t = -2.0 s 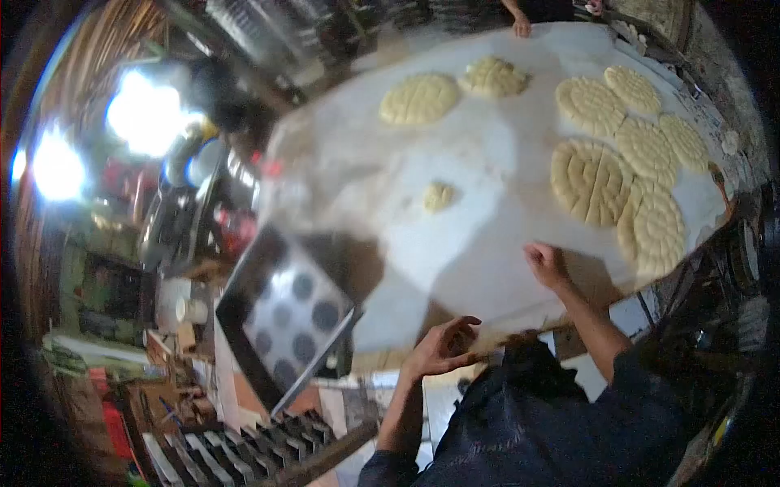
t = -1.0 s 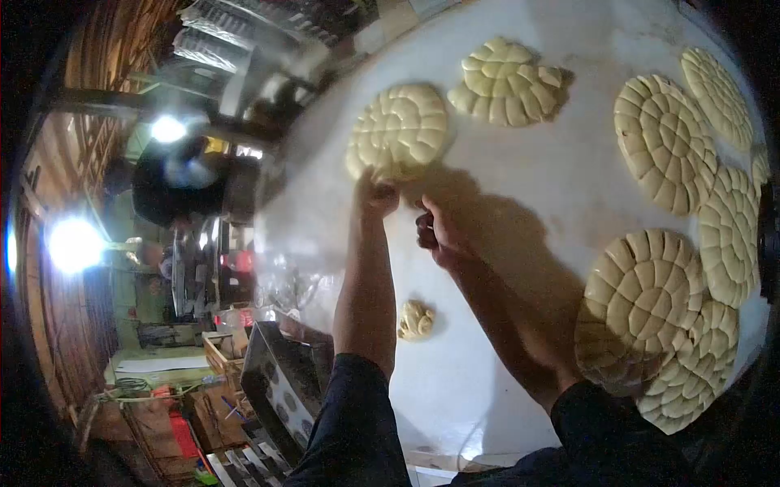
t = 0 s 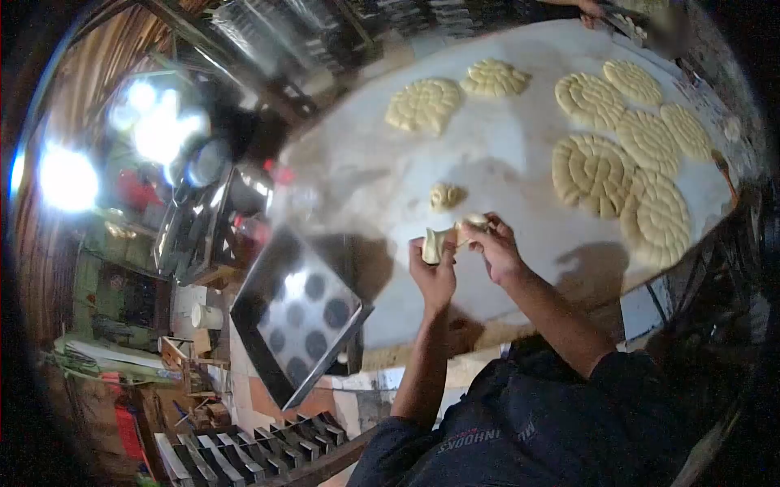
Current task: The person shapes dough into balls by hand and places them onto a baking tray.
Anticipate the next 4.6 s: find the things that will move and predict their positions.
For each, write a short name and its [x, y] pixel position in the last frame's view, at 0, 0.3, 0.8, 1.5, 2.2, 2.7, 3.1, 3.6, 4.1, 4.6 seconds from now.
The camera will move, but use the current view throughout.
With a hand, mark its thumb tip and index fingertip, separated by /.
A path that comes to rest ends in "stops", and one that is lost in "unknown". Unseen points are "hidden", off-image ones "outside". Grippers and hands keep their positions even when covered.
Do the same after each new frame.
small dough ball: [477, 223] [527, 227] hidden hidden [560, 233] [347, 307] hidden hidden hidden [347, 305]
small dough ball: [433, 245] [387, 287] hidden hidden hidden [307, 327] hidden hidden hidden [330, 326]
left hand: [448, 236]/[438, 239] [379, 286]/[374, 286] [428, 268]/[418, 261] [459, 269]/[459, 261] [440, 325]/[437, 311] [309, 324]/[303, 312] [333, 295]/[303, 274] [397, 126]/[388, 133] [413, 122]/[412, 125] [394, 196]/[393, 203]
right hand: [467, 222]/[470, 216] [527, 225]/[537, 205] [524, 236]/[530, 229] [507, 264]/[510, 259] [548, 230]/[548, 233] [317, 322]/[310, 307] [432, 255]/[435, 251] [526, 238]/[529, 233] [518, 226]/[521, 221] [511, 217]/[515, 216]

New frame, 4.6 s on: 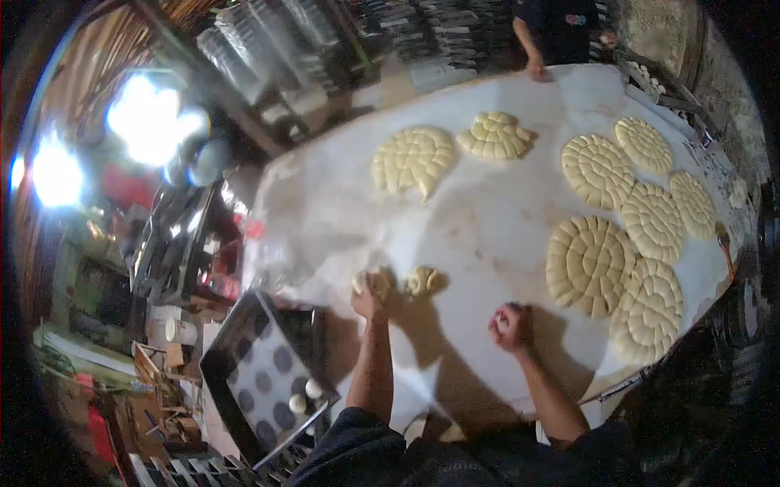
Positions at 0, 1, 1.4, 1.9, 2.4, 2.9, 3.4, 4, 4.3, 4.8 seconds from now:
small dough ball: hidden [527, 358] [523, 344] [519, 326] [398, 384] [284, 415] stops
small dough ball: [370, 282] hidden hidden [377, 383] [323, 407] [276, 423] stops
left hand: [369, 273]/[368, 276] [396, 362]/[382, 354] [411, 389]/[405, 379] [378, 375]/[377, 372] [398, 408]/[396, 393] [279, 428]/[271, 413] [391, 367]/[372, 324] [376, 173]/[373, 164] [374, 170]/[370, 165] [358, 231]/[353, 235]
right hand: [493, 316]/[498, 315] [524, 345]/[532, 340] [511, 360]/[511, 350] [506, 320]/[509, 316] [516, 319]/[519, 317] [269, 429]/[263, 418] [449, 348]/[454, 348] [510, 337]/[513, 336] [508, 336]/[512, 336] [505, 321]/[509, 321]

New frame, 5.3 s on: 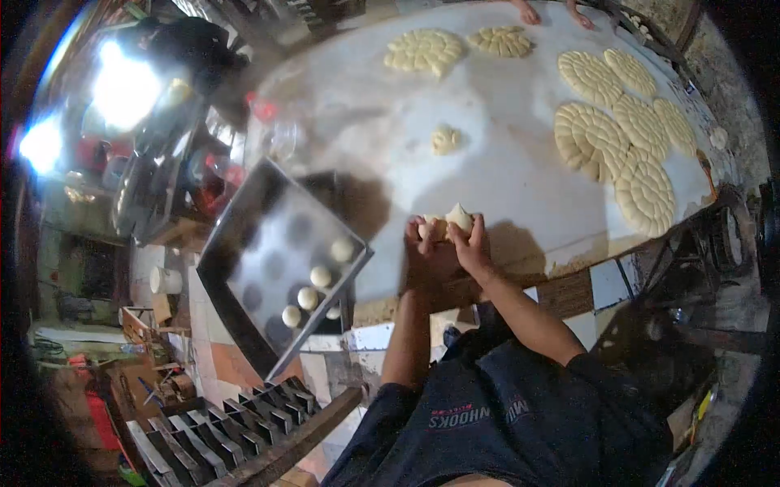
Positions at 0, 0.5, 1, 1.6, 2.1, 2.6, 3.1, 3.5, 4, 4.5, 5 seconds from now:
small dough ball: [458, 220] [560, 223] hidden hidden [546, 190] [275, 337] [281, 332] stops
small dough ball: [430, 229] hidden hidden hidden [401, 277] [269, 348] stops
small dough ball: hidden hidden hidden hidden hidden hidden hidden hidden hidden [482, 113] [517, 206]
small dough ball: hidden hidden hidden hidden hidden hidden hidden hidden hidden [467, 120] [428, 216]
left hand: [432, 220]/[427, 215] [420, 249]/[420, 248] [468, 240]/[466, 233] [411, 212]/[407, 206] [398, 286]/[396, 262] [269, 351]/[265, 351] [458, 148]/[448, 130] [442, 73]/[432, 74] [431, 56]/[442, 59] [468, 109]/[465, 122] [439, 209]/[435, 209]
right hand: [450, 222]/[460, 213] [556, 209]/[563, 208] [537, 222]/[537, 215] [529, 152]/[531, 148] [529, 181]/[532, 186] [273, 342]/[265, 332] [474, 94]/[473, 95] [447, 47]/[454, 54] [437, 53]/[437, 59] [477, 109]/[483, 115] [502, 204]/[517, 196]

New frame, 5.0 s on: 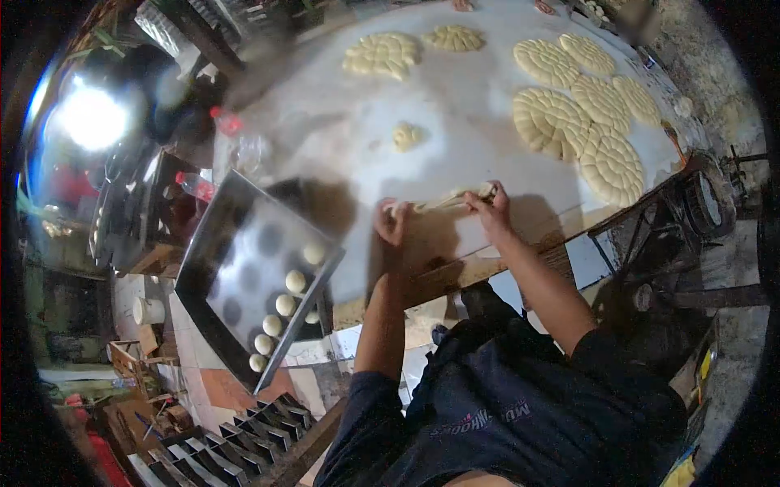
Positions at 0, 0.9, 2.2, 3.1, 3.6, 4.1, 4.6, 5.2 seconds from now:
small dough ball: [483, 191] hidden hidden [505, 139] [508, 141] [518, 178] [498, 163] [464, 198]
small dough ball: [395, 209] hidden hidden hidden hidden hidden hidden [421, 225]
left hand: [404, 201]/[401, 202] [443, 237]/[436, 225] [388, 239]/[391, 220] [490, 145]/[488, 139] [460, 113]/[456, 124] [410, 202]/[405, 201] [395, 221]/[391, 217] [429, 217]/[426, 210]
right hand: [467, 191]/[481, 181] [505, 219]/[505, 214] [414, 130]/[420, 129] [492, 138]/[495, 140] [499, 131]/[500, 132] [513, 172]/[515, 166] [491, 158]/[491, 152] [460, 182]/[453, 186]

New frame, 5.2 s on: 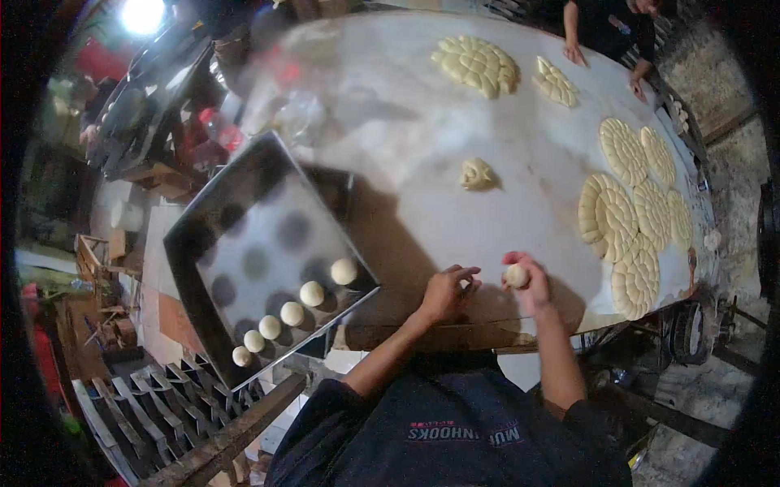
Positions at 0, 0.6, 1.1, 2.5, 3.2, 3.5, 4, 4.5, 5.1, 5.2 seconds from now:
small dough ball: [516, 275] [528, 268] hidden [380, 252] hidden hidden hidden [319, 246] stops
small dough ball: [466, 284] hidden hidden [298, 263] hidden hidden hidden [300, 264] stops
small dough ball: hidden hidden hidden hidden hidden hidden hidden [438, 127] [548, 252] [551, 263]
left hand: [476, 281]/[475, 270] [518, 273]/[519, 269] [481, 267]/[488, 242] [305, 270]/[295, 243] [485, 120]/[490, 112] [440, 80]/[437, 85] [466, 63]/[470, 70] [444, 118]/[431, 131] [521, 130]/[524, 123] [471, 98]/[462, 100]
right hand: [520, 258]/[511, 258] [531, 253]/[538, 256] [553, 277]/[557, 274] [361, 264]/[352, 242] [515, 253]/[520, 251] [552, 259]/[556, 257] [546, 243]/[551, 240] [548, 220]/[550, 220] [545, 251]/[547, 245] [556, 266]/[559, 257]

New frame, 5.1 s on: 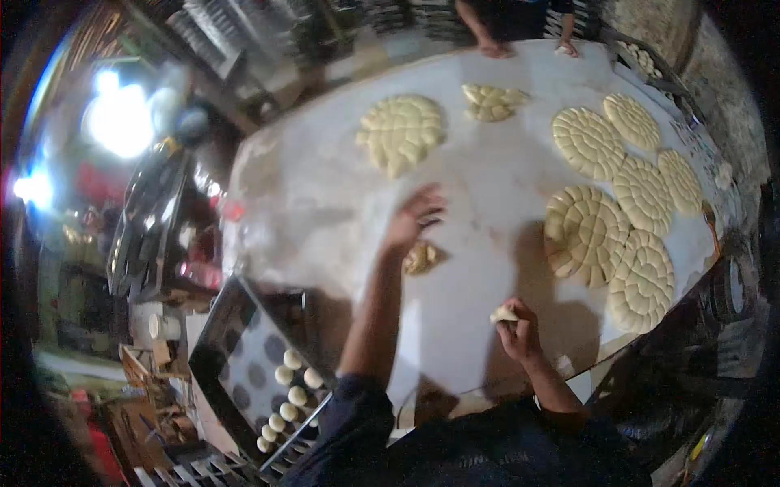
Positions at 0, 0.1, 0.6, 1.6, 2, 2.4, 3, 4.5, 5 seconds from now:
small dough ball: [503, 315] [516, 323] [507, 321] [495, 337] [519, 331] hidden hidden [263, 393] hidden
small dough ball: hidden hidden [397, 155] [387, 360] hidden hidden hidden hidden hidden
left hand: [431, 203]/[437, 189] [398, 170]/[394, 173] [390, 138]/[395, 145] [394, 356]/[382, 347] [407, 347]/[391, 335] [421, 360]/[418, 353] [394, 324]/[390, 317] [257, 399]/[242, 379] [353, 153]/[358, 142]
right hand: [499, 316]/[502, 307] [523, 321]/[526, 309] [519, 301]/[521, 292] [486, 345]/[492, 335] [503, 324]/[511, 316] [506, 329]/[506, 323] [476, 284]/[477, 278] [285, 382]/[280, 373] [510, 317]/[513, 312]

